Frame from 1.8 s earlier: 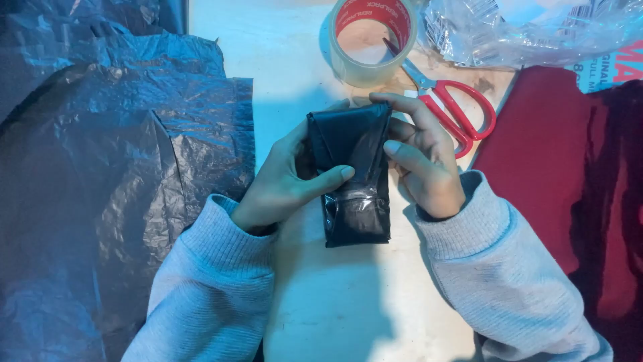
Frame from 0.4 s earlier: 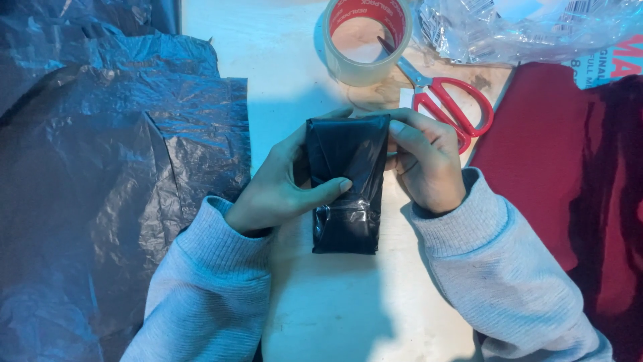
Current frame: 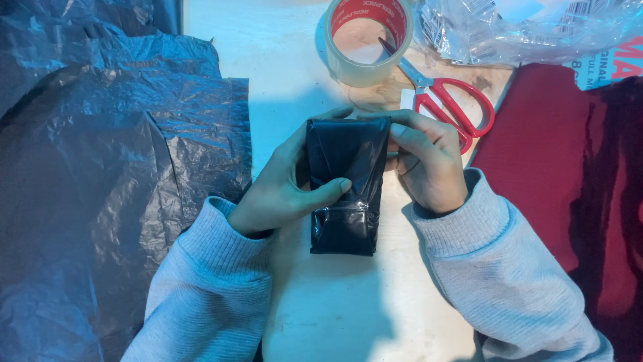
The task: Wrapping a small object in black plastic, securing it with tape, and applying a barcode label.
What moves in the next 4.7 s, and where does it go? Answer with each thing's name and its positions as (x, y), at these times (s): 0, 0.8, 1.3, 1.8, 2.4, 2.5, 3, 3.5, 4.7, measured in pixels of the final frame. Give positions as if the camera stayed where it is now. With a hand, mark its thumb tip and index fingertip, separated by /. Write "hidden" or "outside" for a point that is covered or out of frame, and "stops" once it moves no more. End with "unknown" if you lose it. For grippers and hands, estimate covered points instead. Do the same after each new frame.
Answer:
small package wrapped in black plastic: (346, 185) (343, 180) (342, 178) (347, 177) (347, 176) (347, 175) (337, 157) (317, 155) (353, 175)
left hand: (351, 182)/(348, 110) (348, 175)/(341, 101) (348, 172)/(339, 99) (326, 157)/(340, 105) (343, 168)/(336, 100) (341, 167)/(334, 100) (330, 146)/(321, 100) (294, 151)/(313, 121) (350, 165)/(336, 140)
right hand: (395, 127)/(371, 114) (369, 163)/(361, 102) (372, 161)/(361, 99) (366, 168)/(361, 95) (365, 164)/(383, 77) (371, 150)/(401, 74) (312, 252)/(332, 170) (311, 263)/(340, 166) (379, 151)/(366, 130)

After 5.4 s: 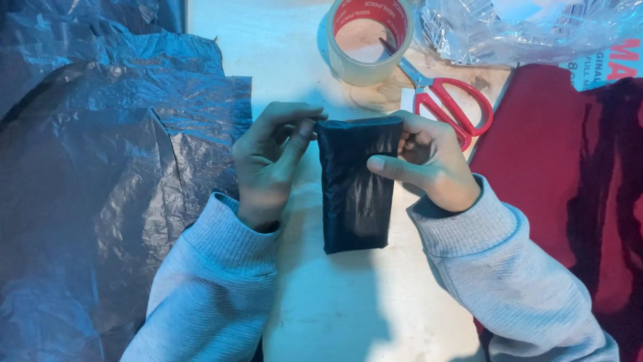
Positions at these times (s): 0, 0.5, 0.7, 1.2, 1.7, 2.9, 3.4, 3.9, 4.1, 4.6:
small package wrapped in black plastic: (358, 184) (372, 192) (375, 193) (372, 190) (373, 192) (356, 157) (356, 157) (354, 157) (350, 154) (353, 145)
left hand: (309, 122)/(315, 110) (324, 142)/(327, 133) (330, 143)/(331, 137) (319, 133)/(328, 132) (322, 136)/(330, 139) (357, 167)/(336, 115) (343, 151)/(329, 112) (348, 155)/(332, 107) (343, 150)/(327, 103) (350, 154)/(318, 87)
right hand: (374, 163)/(361, 125) (370, 172)/(372, 144) (378, 173)/(379, 148) (375, 168)/(378, 143) (379, 169)/(379, 145) (378, 152)/(384, 103) (362, 153)/(376, 108) (373, 140)/(386, 111) (367, 156)/(379, 107) (359, 166)/(374, 96)

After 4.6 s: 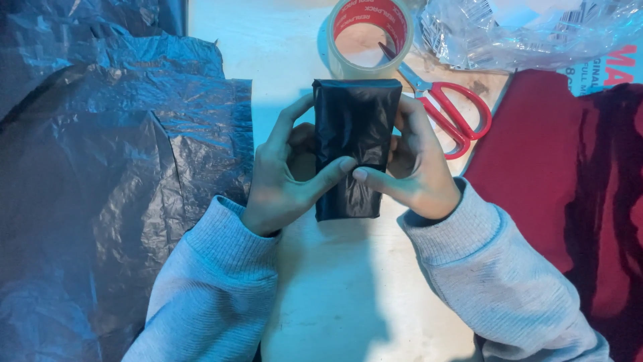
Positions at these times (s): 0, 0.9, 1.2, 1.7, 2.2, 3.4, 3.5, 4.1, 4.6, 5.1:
small package wrapped in black plastic: (353, 149) (366, 133) (338, 137) (350, 150) (354, 155) stops
left hand: (350, 159)/(319, 92) (342, 179)/(336, 111) (320, 157)/(336, 112) (341, 156)/(349, 112) (322, 139)/(340, 130) (337, 157)/(337, 135) (337, 153)/(340, 133) (327, 147)/(339, 133) (328, 147)/(343, 128) (334, 165)/(343, 130)
right hand: (359, 170)/(374, 100) (412, 160)/(398, 108) (355, 190)/(338, 147) (373, 151)/(380, 97) (370, 153)/(373, 113) (372, 151)/(372, 115) (370, 155)/(371, 118) (372, 152)/(373, 120) (371, 152)/(370, 120) (372, 152)/(376, 120)

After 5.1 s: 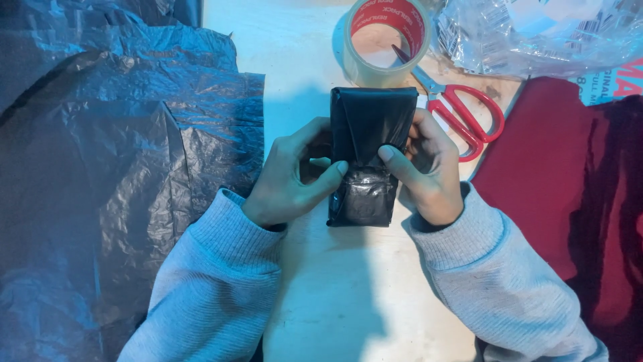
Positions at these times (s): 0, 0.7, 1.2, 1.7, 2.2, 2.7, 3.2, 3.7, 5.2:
small package wrapped in black plastic: (367, 157) (363, 160) (361, 164) (363, 171) (363, 174) (361, 179) (361, 180) (364, 173) (357, 186)
left hand: (345, 163)/(356, 129) (349, 153)/(349, 132) (348, 151)/(351, 128) (351, 148)/(357, 118) (348, 149)/(353, 118) (317, 129)/(338, 123) (321, 131)/(340, 122) (336, 142)/(348, 113) (349, 168)/(355, 119)
right hand: (383, 153)/(388, 120) (374, 160)/(380, 121) (375, 153)/(377, 120) (384, 146)/(379, 120) (378, 154)/(379, 123) (375, 161)/(376, 130) (375, 160)/(376, 129) (377, 152)/(380, 122) (413, 125)/(396, 135)

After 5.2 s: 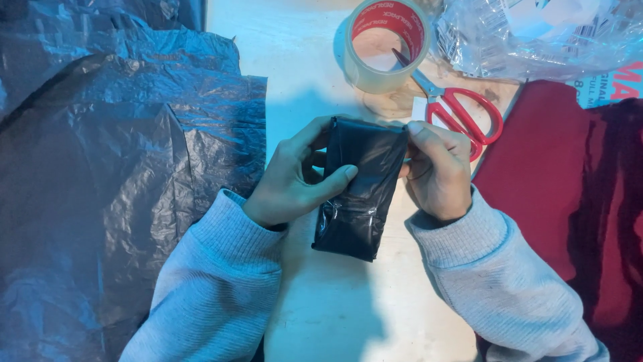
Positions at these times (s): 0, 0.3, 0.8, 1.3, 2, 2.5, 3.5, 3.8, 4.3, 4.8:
small package wrapped in black plastic: (358, 187) (354, 186) (340, 187) (331, 189) (337, 190) (356, 172) stops
left hand: (350, 170)/(355, 121) (343, 160)/(348, 115) (333, 150)/(335, 111) (326, 154)/(327, 117) (332, 157)/(335, 115) (345, 152)/(342, 99) (332, 133)/(325, 98) (330, 131)/(335, 111) (327, 133)/(331, 110) (354, 153)/(328, 108)
right hand: (413, 128)/(396, 137) (409, 128)/(397, 99) (396, 132)/(398, 119) (384, 135)/(383, 135) (396, 138)/(393, 139) (410, 132)/(397, 100) (375, 157)/(400, 97) stops

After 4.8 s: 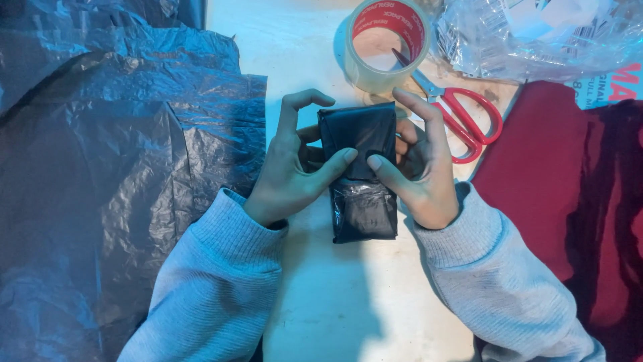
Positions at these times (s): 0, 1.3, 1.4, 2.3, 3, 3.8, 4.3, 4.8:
small package wrapped in black plastic: (361, 172) (350, 143) (346, 147) (349, 165) (371, 159) (345, 146) (353, 149) (367, 169)
left hand: (354, 153)/(328, 107) (320, 134)/(332, 107) (321, 135)/(333, 108) (337, 146)/(333, 135) (330, 132)/(333, 99) (322, 154)/(347, 100) (350, 153)/(347, 96) (338, 138)/(317, 82)
right hand: (373, 159)/(398, 97) (333, 220)/(364, 155) (333, 228)/(364, 160) (368, 171)/(360, 134) (389, 157)/(386, 136) (360, 201)/(355, 164) (397, 151)/(417, 97) (384, 156)/(385, 149)

